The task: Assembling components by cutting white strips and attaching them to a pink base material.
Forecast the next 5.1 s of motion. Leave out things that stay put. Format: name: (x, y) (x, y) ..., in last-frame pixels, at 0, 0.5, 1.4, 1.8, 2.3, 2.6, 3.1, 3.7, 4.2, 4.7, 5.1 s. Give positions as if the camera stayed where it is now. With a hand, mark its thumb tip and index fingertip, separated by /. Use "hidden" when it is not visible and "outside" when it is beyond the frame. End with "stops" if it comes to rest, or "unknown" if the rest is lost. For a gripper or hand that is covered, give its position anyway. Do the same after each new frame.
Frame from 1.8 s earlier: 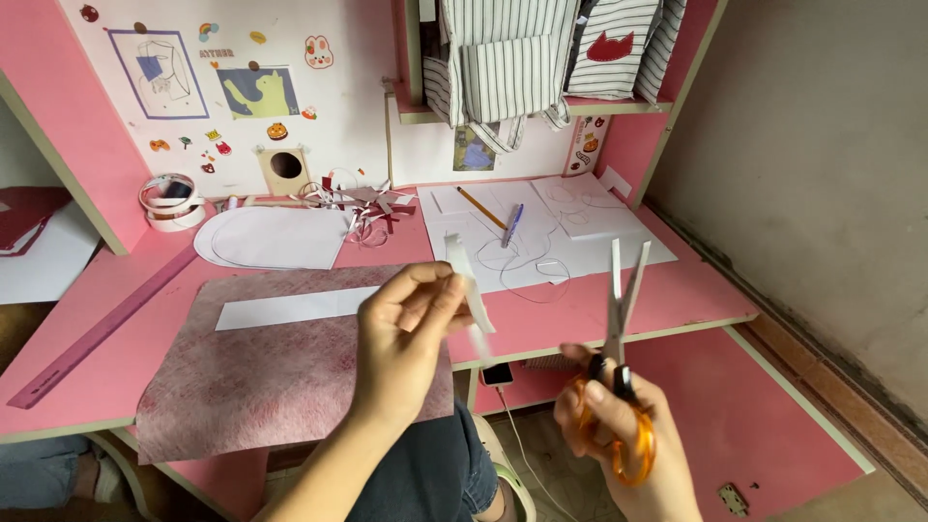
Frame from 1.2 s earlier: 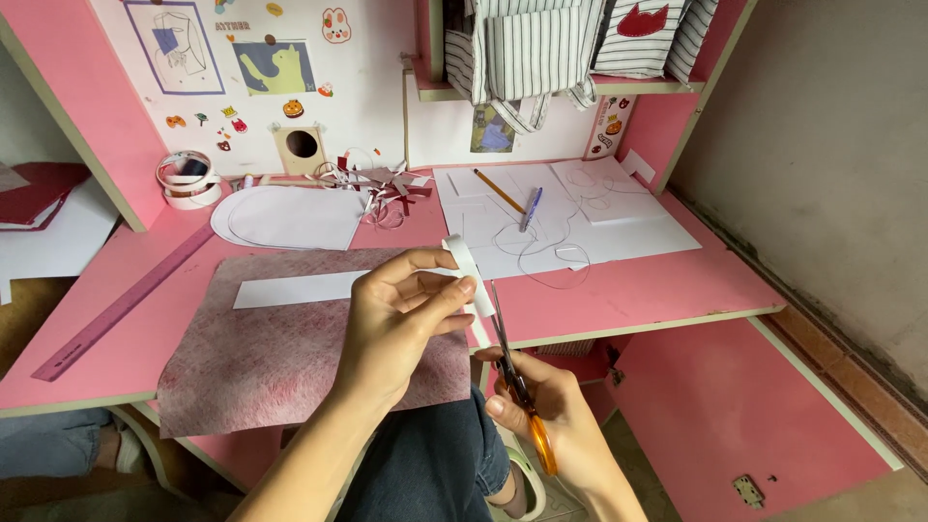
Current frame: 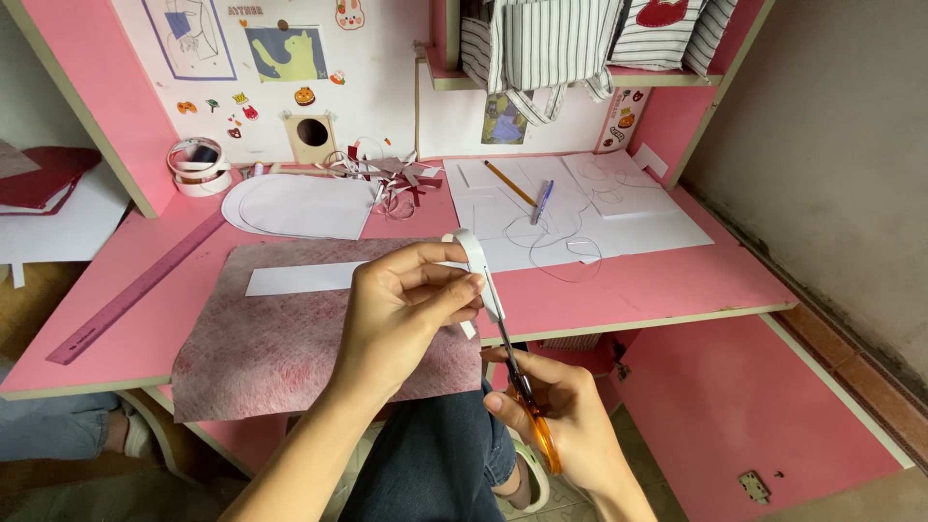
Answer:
narrow white tape strip: (476, 264) (468, 263) (461, 266) (458, 265) (456, 269) (457, 267) (440, 255) (479, 293) (477, 291) (470, 274) (475, 278)
left hand: (477, 285)/(471, 260) (468, 281)/(460, 259) (461, 283)/(456, 262) (450, 269)/(452, 260) (448, 269)/(450, 263) (451, 269)/(450, 263) (433, 259)/(434, 257) (484, 313)/(482, 301) (480, 317)/(471, 285) (459, 296)/(460, 254) (481, 316)/(471, 260)
right hand: (483, 398)/(476, 357) (478, 398)/(472, 359) (471, 398)/(467, 366) (470, 398)/(468, 370) (471, 404)/(473, 383) (468, 405)/(473, 386) (499, 430)/(483, 398) (482, 403)/(475, 378) (483, 408)/(475, 391) (479, 411)/(480, 403) (479, 414)/(491, 412)

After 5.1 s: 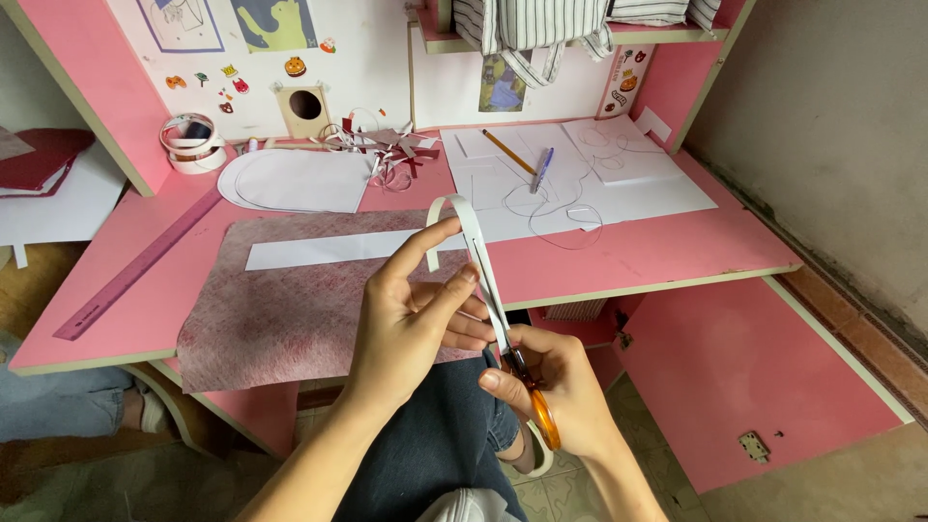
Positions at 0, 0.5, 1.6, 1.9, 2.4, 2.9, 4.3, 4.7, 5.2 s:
orange-handled scissors: (513, 352) (513, 351) (507, 353) (491, 363) (492, 365) (493, 360) (491, 377) (488, 373) (486, 371)
narrow white tape strip: (471, 239) (474, 238) (473, 253) (426, 239) (431, 228) (418, 212) (414, 236) (415, 236) (420, 242)
left hand: (477, 276)/(467, 223) (480, 275)/(468, 221) (442, 267)/(469, 255) (416, 205)/(414, 215) (432, 219)/(436, 213) (440, 239)/(425, 196) (416, 248)/(411, 200) (419, 268)/(423, 219) (424, 263)/(427, 215)
right hand: (478, 374)/(491, 373) (475, 367)/(482, 368) (470, 377)/(480, 373) (460, 388)/(519, 399) (463, 391)/(465, 377) (476, 398)/(462, 377) (462, 407)/(461, 396) (460, 401)/(461, 396) (460, 396)/(461, 392)

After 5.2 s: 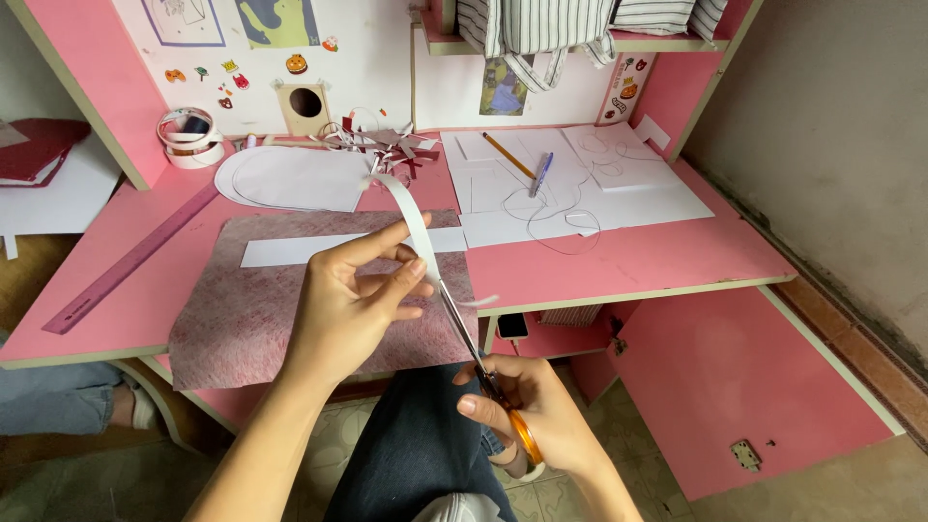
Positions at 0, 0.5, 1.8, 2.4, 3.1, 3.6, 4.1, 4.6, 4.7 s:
narrow white tape strip: (420, 244) (432, 253) (452, 260) (460, 263) (413, 233) (425, 238) (434, 244) (445, 258) (452, 259)
left hand: (424, 264)/(428, 216) (432, 272)/(436, 221) (453, 290)/(455, 240) (439, 269)/(445, 242) (421, 259)/(418, 251) (434, 285)/(427, 246) (448, 295)/(426, 242) (450, 307)/(437, 239) (454, 318)/(447, 249)
right hand: (456, 399)/(457, 395) (450, 397)/(451, 390) (447, 390)/(454, 386) (449, 386)/(458, 372) (436, 392)/(459, 379) (443, 391)/(454, 382) (454, 391)/(453, 380) (454, 399)/(452, 374) (454, 397)/(459, 372)

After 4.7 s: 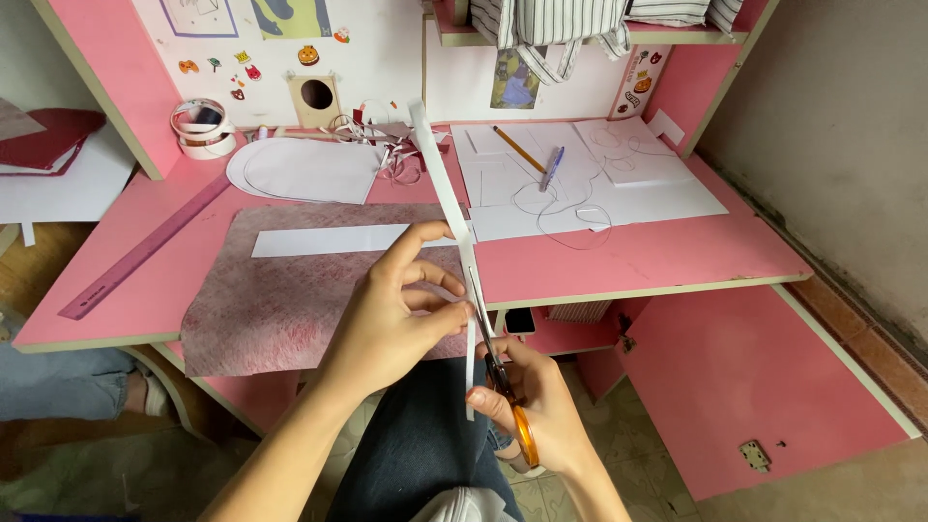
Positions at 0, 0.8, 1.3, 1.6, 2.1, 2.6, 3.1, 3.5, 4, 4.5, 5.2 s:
orange-handled scissors: (494, 365) (512, 354) (512, 351) (507, 353) (501, 356) (498, 355) (494, 356) (496, 356) (496, 358) (494, 365) (487, 366)
narrow white tape strip: (465, 254) (491, 265) (495, 275) (488, 274) (477, 274) (475, 274) (472, 273) (471, 277) (471, 280) (457, 261) (450, 250)
left hand: (467, 313)/(461, 243) (498, 332)/(489, 262) (486, 312)/(479, 238) (473, 261)/(475, 246) (465, 257)/(465, 261) (461, 259)/(464, 269) (461, 261)/(460, 271) (457, 251)/(465, 269) (454, 254)/(460, 259) (447, 257)/(444, 271) (446, 259)/(446, 270)
right hand: (466, 393)/(470, 368) (476, 366)/(488, 365) (475, 369)/(490, 371) (470, 374)/(487, 369) (465, 382)/(484, 379) (463, 385)/(490, 388) (460, 386)/(488, 390) (461, 385)/(498, 396) (464, 390)/(493, 392) (461, 395)/(477, 383) (466, 399)/(462, 383)

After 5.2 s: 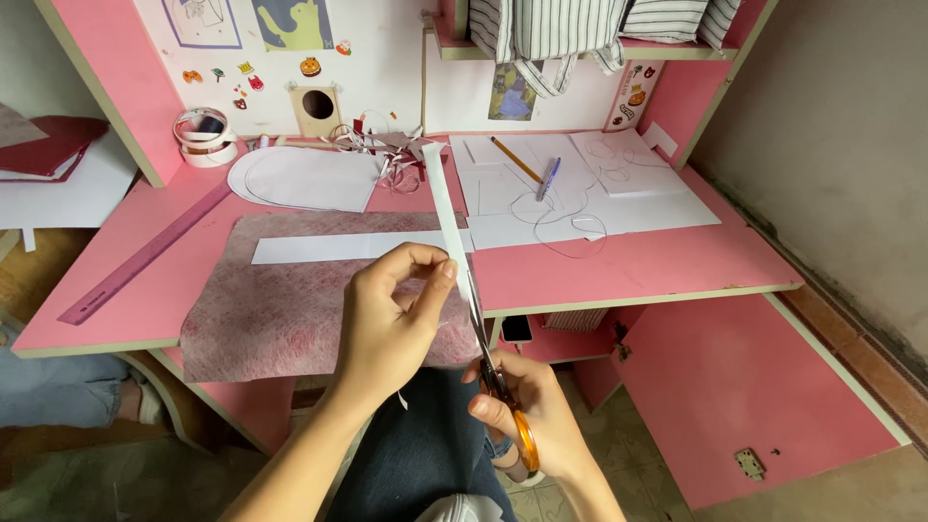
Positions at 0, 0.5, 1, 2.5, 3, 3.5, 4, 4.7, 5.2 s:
orange-handled scissors: (490, 371) (503, 357) (502, 356) (510, 359) (494, 370) (488, 364) (487, 365) (494, 349) (488, 359)
narrow white tape strip: (455, 258) (482, 272) (485, 274) (496, 295) (462, 291) (435, 266) (457, 280) (474, 289) (459, 287)
left hand: (452, 267)/(451, 277) (476, 292)/(480, 302) (480, 296)/(478, 310) (448, 268)/(449, 251) (445, 262)/(444, 268) (424, 251)/(424, 261) (451, 285)/(452, 278) (470, 299)/(465, 280) (450, 281)/(448, 270)
right hand: (469, 403)/(465, 389) (470, 380)/(484, 375) (466, 379)/(470, 353) (472, 378)/(495, 365) (458, 400)/(487, 380) (454, 387)/(471, 393) (464, 396)/(463, 385) (464, 376)/(481, 378) (456, 386)/(462, 370)

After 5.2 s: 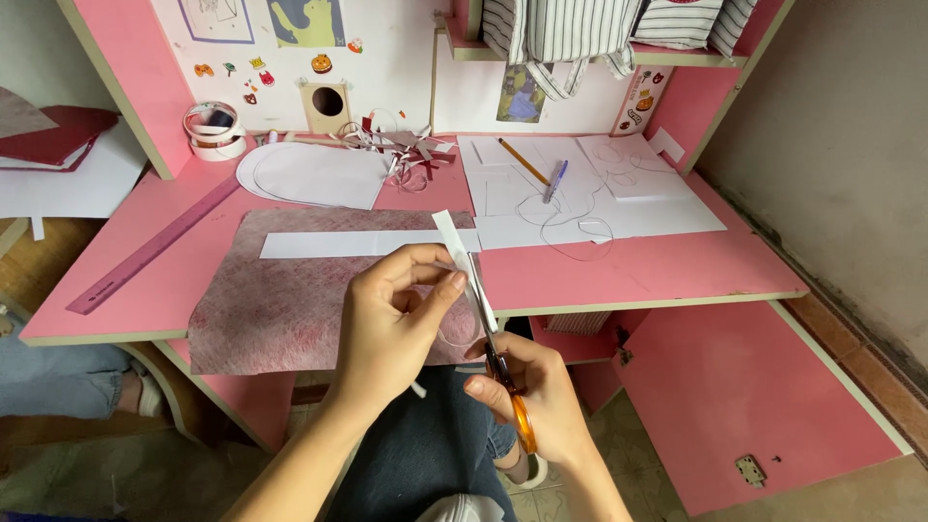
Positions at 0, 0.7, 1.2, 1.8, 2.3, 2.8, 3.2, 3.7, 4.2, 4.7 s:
orange-handled scissors: (494, 355) (499, 355) (495, 352) (495, 347) (474, 342) (463, 358) (474, 369) (470, 355) (459, 376) (467, 367)
narrow white tape strip: (468, 283) (478, 291) (478, 297) (481, 297) (457, 295) (445, 294) (441, 295) (446, 321) (427, 299) (433, 320)
left hand: (460, 277)/(457, 266) (468, 283)/(473, 288) (472, 292)/(472, 303) (475, 290)/(474, 300) (445, 251)/(442, 252) (431, 258)/(430, 258) (433, 261)/(429, 272) (449, 284)/(446, 298) (417, 254)/(420, 265) (431, 278)/(433, 284)
right hand: (463, 381)/(468, 366) (466, 382)/(476, 371) (462, 379)/(469, 365) (458, 375)/(495, 386) (439, 374)/(487, 382) (429, 384)/(442, 376) (448, 397)/(446, 386) (436, 381)/(464, 385) (437, 408)/(463, 290) (436, 393)/(465, 285)

